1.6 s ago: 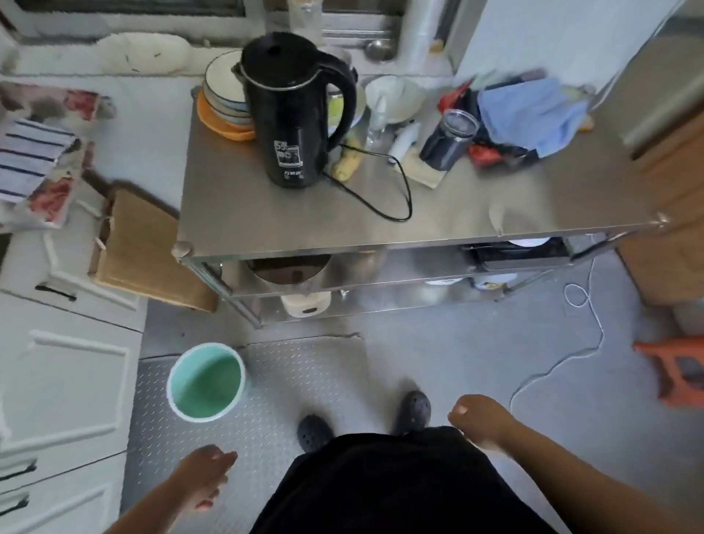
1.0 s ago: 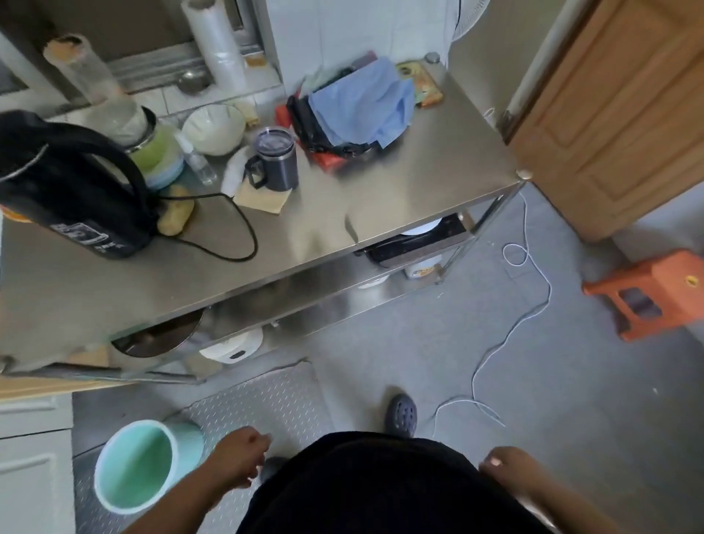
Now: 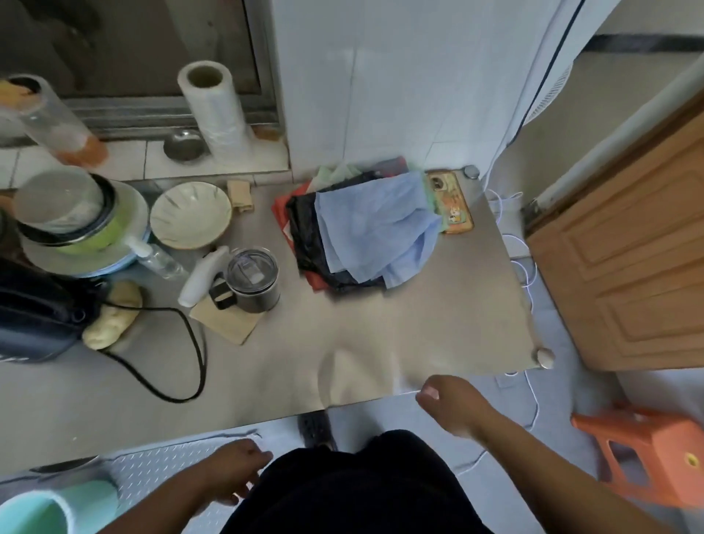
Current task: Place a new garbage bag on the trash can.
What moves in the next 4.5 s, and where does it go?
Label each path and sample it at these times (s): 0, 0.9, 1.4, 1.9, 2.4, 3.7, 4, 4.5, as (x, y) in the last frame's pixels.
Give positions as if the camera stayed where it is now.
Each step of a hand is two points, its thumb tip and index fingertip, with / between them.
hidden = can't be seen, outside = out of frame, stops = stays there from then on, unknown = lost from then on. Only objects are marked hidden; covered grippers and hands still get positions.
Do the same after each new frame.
light blue plastic garbage bag: (380, 228) (377, 228) (371, 275) (289, 497) outside outside outside outside
left hand: (269, 455)/(259, 471) (325, 474)/(320, 495) (333, 497)/(337, 514) outside outside outside outside outside
right hand: (424, 395)/(429, 405) (405, 224)/(400, 219) (379, 232)/(380, 228) (243, 455)/(247, 461) outside outside outside outside

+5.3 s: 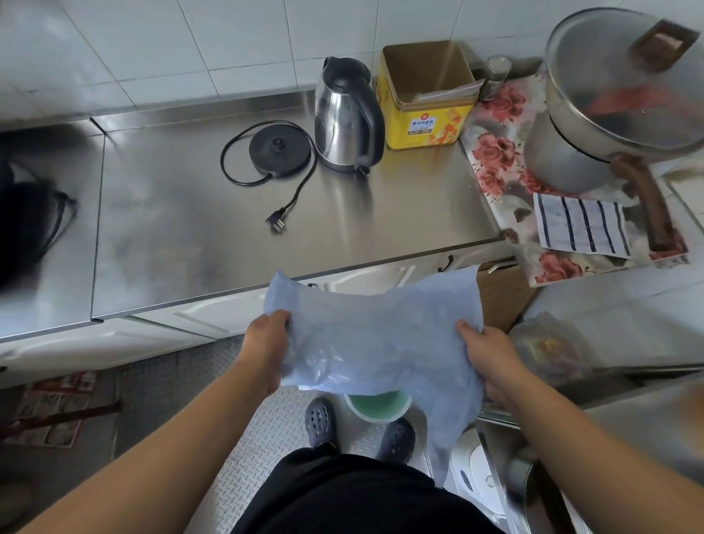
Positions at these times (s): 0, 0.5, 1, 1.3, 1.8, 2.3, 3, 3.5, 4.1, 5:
light blue plastic garbage bag: (380, 339) (382, 346) (360, 394) (365, 400) (368, 407) (369, 407) (390, 388) (377, 385) (372, 382) (378, 383)
left hand: (287, 318)/(291, 328) (296, 326)/(301, 333) (367, 325)/(384, 340) (370, 311)/(380, 326) (349, 385)/(324, 365) (288, 371)/(294, 369) (354, 373)/(359, 367) (348, 375)/(356, 374) (355, 375)/(361, 374) (356, 371)/(356, 372)
right hand: (457, 322)/(451, 333) (470, 319)/(487, 325) (358, 356)/(364, 375) (358, 382)/(366, 380) (402, 405)/(427, 396) (454, 400)/(459, 391) (429, 397)/(429, 393) (407, 398)/(400, 391) (385, 387)/(383, 387) (399, 396)/(403, 395)

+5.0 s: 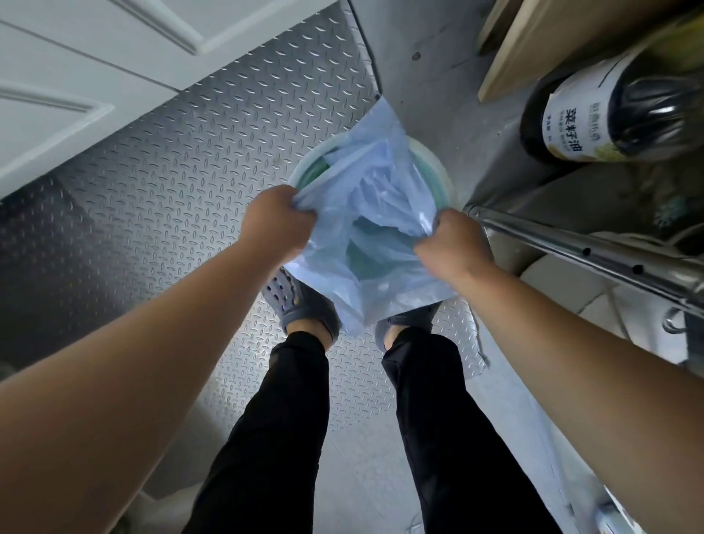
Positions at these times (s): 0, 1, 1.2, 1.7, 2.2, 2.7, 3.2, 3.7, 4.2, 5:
light blue plastic garbage bag: (368, 226) (370, 250) (369, 245) (365, 229) (361, 226) (356, 241) (365, 233) (371, 223) (372, 214) (368, 219)
left hand: (304, 211)/(307, 213) (297, 297)/(289, 286) (284, 294)/(284, 286) (284, 283)/(290, 256) (294, 264)/(264, 189) (338, 217)/(349, 187) (302, 192)/(308, 195) (299, 177)/(307, 177) (312, 129)/(318, 139) (277, 191)/(297, 196)
right hand: (422, 241)/(433, 241) (436, 301)/(449, 310) (438, 296)/(444, 297) (450, 250)/(432, 251) (412, 270)/(443, 205) (365, 221)/(364, 179) (447, 203)/(440, 202) (446, 157)/(437, 152) (449, 146)/(443, 148) (455, 202)/(451, 203)

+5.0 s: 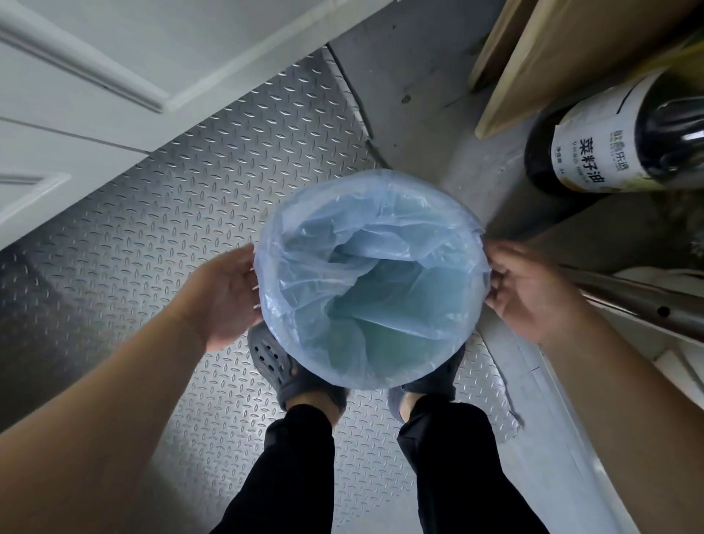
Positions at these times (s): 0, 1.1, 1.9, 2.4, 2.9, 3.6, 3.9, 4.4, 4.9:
light blue plastic garbage bag: (372, 279) (380, 280) (376, 274) (378, 273) (378, 276) (374, 266) stops
left hand: (262, 254)/(286, 258) (282, 266)/(307, 261) (276, 301)/(291, 303) (273, 334)/(278, 322) (357, 286)/(360, 250) (340, 267)/(346, 270) (346, 278)/(356, 265) (350, 272)/(350, 260) (356, 251)/(370, 248)
right hand: (475, 252)/(470, 254) (482, 270)/(486, 261) (483, 288)/(472, 286) (481, 328)/(478, 329) (374, 259)/(350, 244) (365, 280)/(367, 263) (379, 310)/(357, 288) (384, 283)/(374, 284) (369, 260)/(366, 263)

